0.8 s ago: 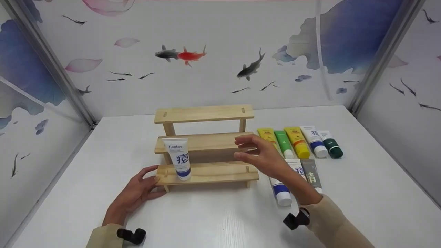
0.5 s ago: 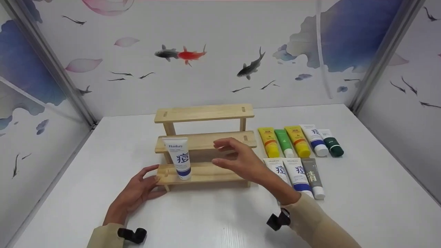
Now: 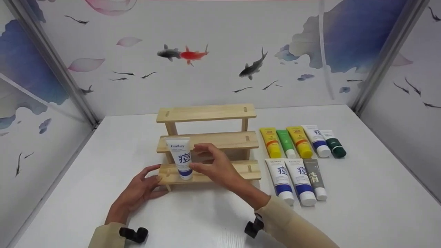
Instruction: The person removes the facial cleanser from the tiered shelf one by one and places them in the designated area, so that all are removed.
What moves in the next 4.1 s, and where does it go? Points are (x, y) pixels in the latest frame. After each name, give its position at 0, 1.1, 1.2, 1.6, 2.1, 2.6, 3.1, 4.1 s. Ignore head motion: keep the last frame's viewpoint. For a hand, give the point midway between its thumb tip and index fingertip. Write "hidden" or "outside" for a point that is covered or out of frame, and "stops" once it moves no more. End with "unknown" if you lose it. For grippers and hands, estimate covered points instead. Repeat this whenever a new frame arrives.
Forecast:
white and blue facial cleanser tube: (181, 158) (186, 159) (190, 159) (215, 155) (250, 153) (286, 146) (315, 152) (334, 170)
right hand: (196, 156) (192, 157) (196, 157) (221, 153) (256, 144) (291, 137) (320, 137) (339, 155)

